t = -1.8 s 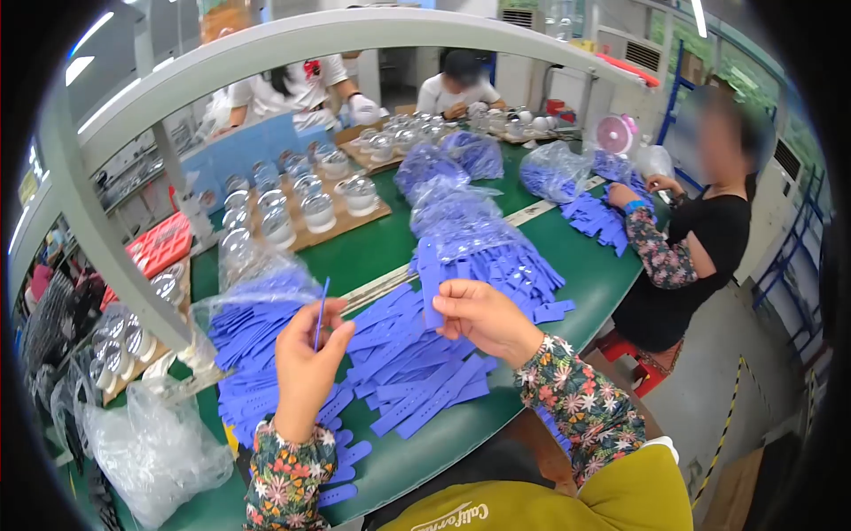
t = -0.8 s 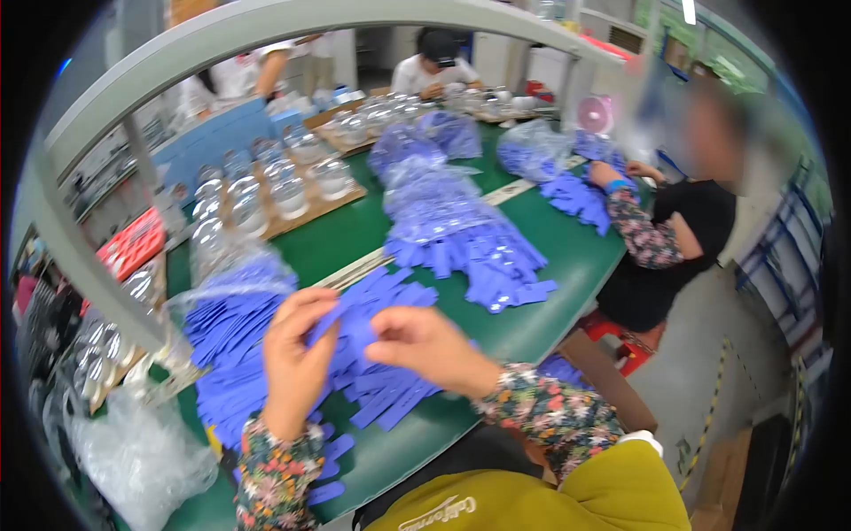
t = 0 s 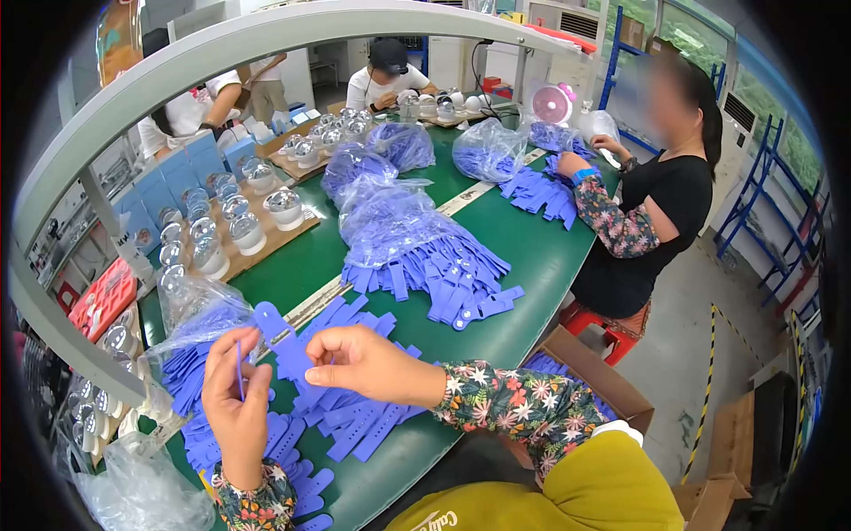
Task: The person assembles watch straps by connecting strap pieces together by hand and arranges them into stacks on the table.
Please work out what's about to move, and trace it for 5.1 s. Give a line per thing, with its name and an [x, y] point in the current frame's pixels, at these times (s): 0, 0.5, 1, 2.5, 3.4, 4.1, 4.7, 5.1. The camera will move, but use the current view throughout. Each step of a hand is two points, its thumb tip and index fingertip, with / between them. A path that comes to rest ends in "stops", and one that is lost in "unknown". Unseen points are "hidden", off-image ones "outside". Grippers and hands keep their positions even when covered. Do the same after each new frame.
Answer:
blue perforated strap half: [241, 370] [270, 361] [286, 362] [296, 361] [286, 371] [275, 375] [265, 376] [251, 349]
blue strap half with metal pin: [285, 342] [336, 282] [334, 292] [322, 312] [318, 355] [315, 369] [309, 366] [307, 347]
left hand: [262, 371]/[254, 339] [278, 367]/[274, 359] [294, 375]/[284, 348] [306, 376]/[291, 350] [287, 373]/[289, 349] [295, 374]/[296, 371] [285, 375]/[289, 372] [264, 359]/[273, 350]
right hand: [300, 373]/[304, 368] [331, 300]/[329, 301] [336, 310]/[329, 265] [333, 323]/[321, 288] [328, 373]/[313, 347] [327, 381]/[319, 354] [324, 376]/[314, 348] [325, 361]/[315, 332]

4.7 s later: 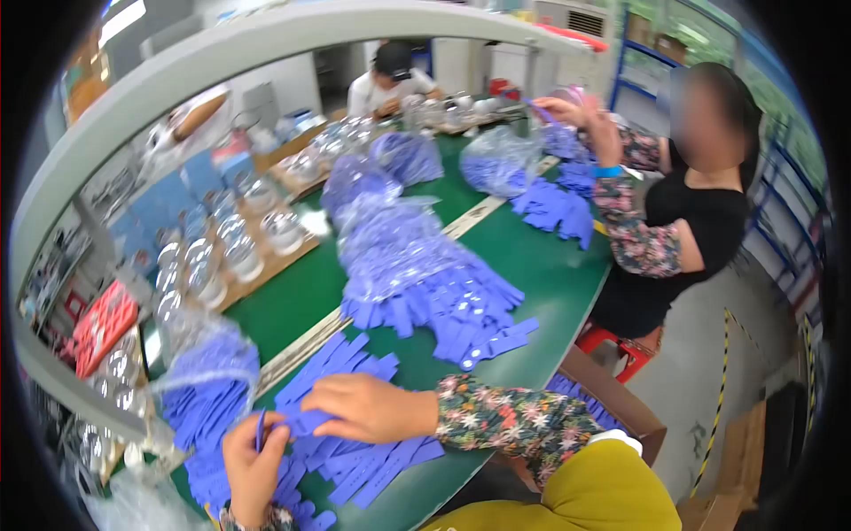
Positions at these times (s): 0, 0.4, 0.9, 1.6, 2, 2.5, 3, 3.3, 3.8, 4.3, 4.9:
blue perforated strap half: [259, 431] [242, 406] [268, 419] [278, 421] [276, 421] [289, 432] [278, 430] [274, 429] [292, 430] [288, 422] hidden
blue strap half with metal pin: [304, 421] [302, 400] [324, 364] [336, 385] [338, 384] [332, 407] [327, 403] [326, 400] [338, 402] [327, 401] hidden
pile of assembled blue watch straps: [355, 431] [355, 431] [355, 431] [355, 431] [355, 431] [355, 431] [355, 431] [355, 431] [355, 431] [355, 431] [342, 409]
left hand: [280, 428]/[284, 425] [257, 415]/[267, 404] [287, 426]/[271, 403] [297, 432]/[282, 407] [290, 434]/[277, 409] [314, 438]/[297, 411] [299, 436]/[287, 411] [296, 433]/[283, 411] [310, 433]/[298, 420] [292, 421]/[268, 395] [380, 483]/[404, 450]
right hand: [319, 434]/[307, 405] [320, 417]/[309, 387] [329, 387]/[318, 358] [336, 401]/[316, 381] [337, 401]/[319, 378] [332, 424]/[305, 401] [332, 418]/[301, 396] [333, 416]/[301, 393] [326, 417]/[316, 403] [337, 408]/[338, 400] [351, 411]/[327, 402]

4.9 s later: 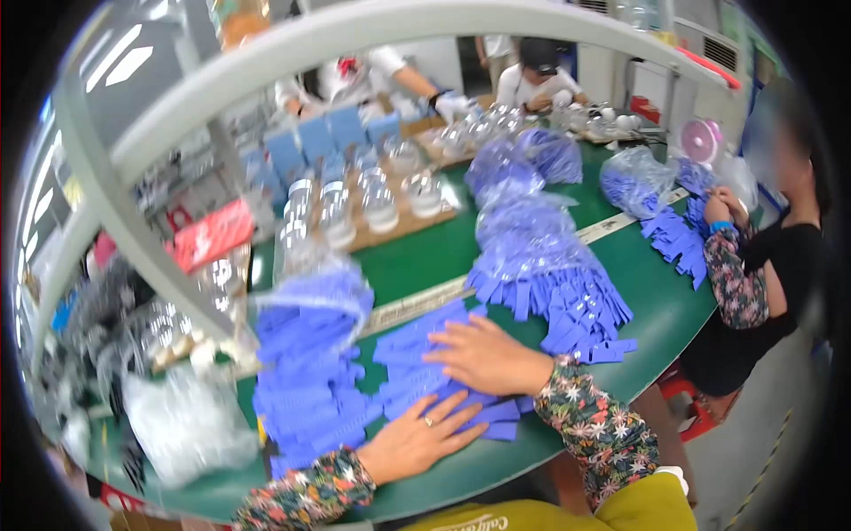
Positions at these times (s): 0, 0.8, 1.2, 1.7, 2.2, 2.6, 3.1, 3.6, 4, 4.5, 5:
blue perforated strap half: [339, 498] [339, 498] [339, 498] [335, 503] [363, 386] [355, 345] [378, 351] [370, 352] [385, 363] [391, 377] [380, 374]
blue strap half with metal pin: hidden hidden hidden hidden [545, 332] [466, 285] [446, 313] [436, 345] [432, 362] [417, 365] [412, 363]
left hand: [447, 446]/[483, 422] [434, 434]/[463, 410] [319, 484]/[318, 474] [335, 509]/[328, 499] [357, 382]/[358, 375] [341, 354]/[357, 344] [366, 366]/[374, 341] [363, 374]/[362, 342] [369, 384]/[376, 353] [396, 392]/[387, 366] [387, 390]/[381, 359]
right hand: [449, 372]/[429, 357] [455, 362]/[434, 341] [474, 332]/[454, 306] [554, 341]/[542, 324] [558, 319]/[555, 314] [467, 263]/[459, 256] [454, 313]/[447, 304] [439, 355]/[436, 339] [430, 376]/[426, 354] [430, 380]/[405, 352] [423, 374]/[404, 349]

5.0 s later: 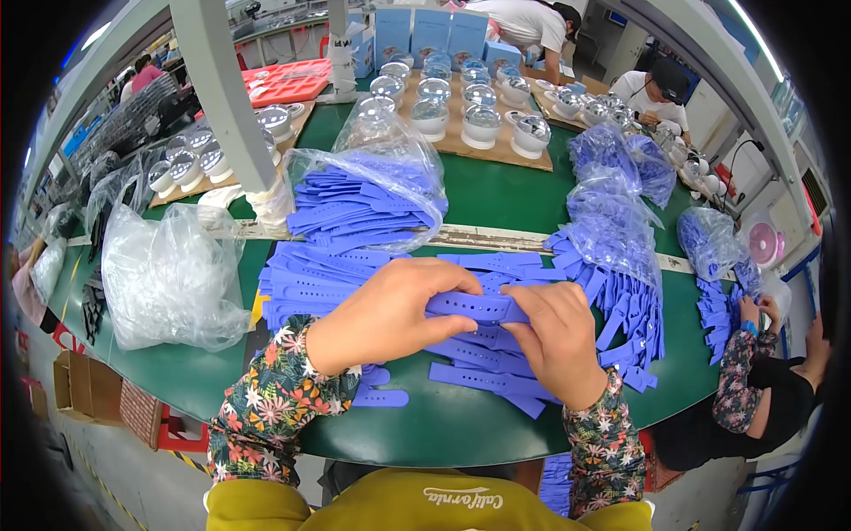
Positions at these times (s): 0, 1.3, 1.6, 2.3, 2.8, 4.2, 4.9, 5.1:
blue perforated strap half: [459, 305] [469, 321] [462, 310] [486, 280] [482, 276] hidden hidden hidden
left hand: [469, 331]/[476, 291] [478, 337]/[484, 322] [464, 327]/[472, 308] [457, 280]/[482, 255] [452, 274]/[474, 250] outside outside outside
right hand: [507, 326]/[508, 291] [493, 333]/[498, 323] [516, 328]/[517, 303] [519, 333]/[508, 325] [512, 334]/[512, 299] [525, 352]/[508, 316] stops

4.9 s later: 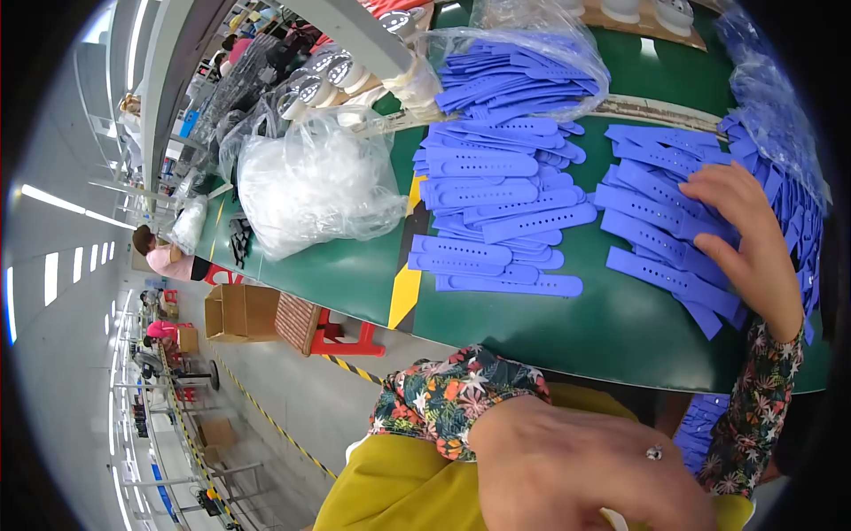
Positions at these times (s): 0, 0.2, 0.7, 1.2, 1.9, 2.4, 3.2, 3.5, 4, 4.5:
blue perforated strap half: hidden hidden hidden [526, 220] [541, 205] [632, 102] [642, 159] [642, 184] [636, 172] [644, 186]
blue strap half with metal pin: hidden hidden hidden [801, 251] [811, 220] [761, 123] [695, 175] [674, 193] [692, 184] [690, 196]

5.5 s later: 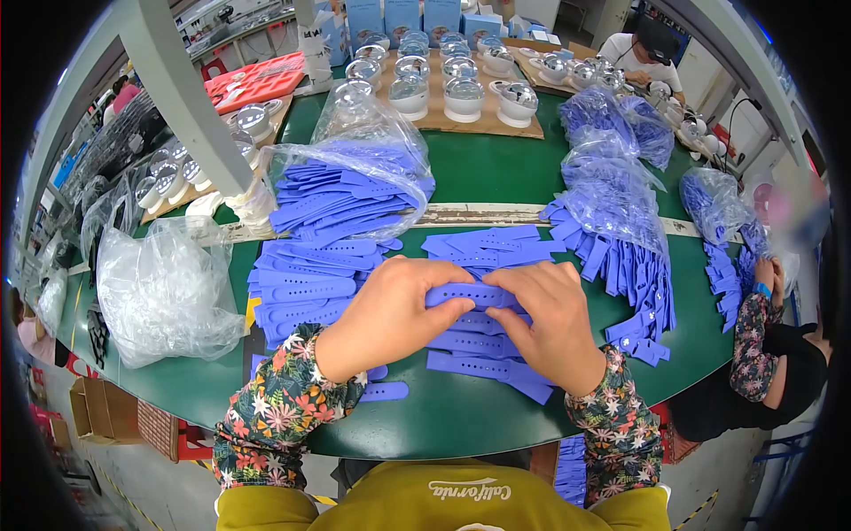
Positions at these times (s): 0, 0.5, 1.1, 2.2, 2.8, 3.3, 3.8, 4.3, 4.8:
blue perforated strap half: [455, 295] [457, 297] [462, 299] [464, 299] [499, 297] [499, 297] hidden hidden hidden
blue strap half with metal pin: [505, 299] [512, 302] [517, 302] [514, 285] [544, 275] [544, 275] hidden hidden hidden
blue perforated strap half: hidden hidden hidden [353, 357] [335, 350] [361, 232] [444, 249] [452, 265] [466, 281]
blue strap half with metal pin: hidden hidden hidden hidden [638, 293] [655, 293] [575, 237] [544, 272] [541, 279]
left hand: [465, 305]/[466, 280] [462, 309]/[471, 288] [464, 310]/[468, 292] [351, 375]/[359, 358] [339, 359]/[337, 343] [378, 243]/[388, 218] [422, 254]/[440, 244] [433, 277]/[442, 244] [453, 301]/[466, 267]
right hand: [494, 310]/[494, 281] [500, 305]/[497, 286] [495, 306]/[499, 289] [514, 284]/[516, 271] [643, 284]/[642, 272] [653, 294]/[654, 286] [567, 236]/[571, 224] [532, 287]/[543, 263] [530, 288]/[532, 269]

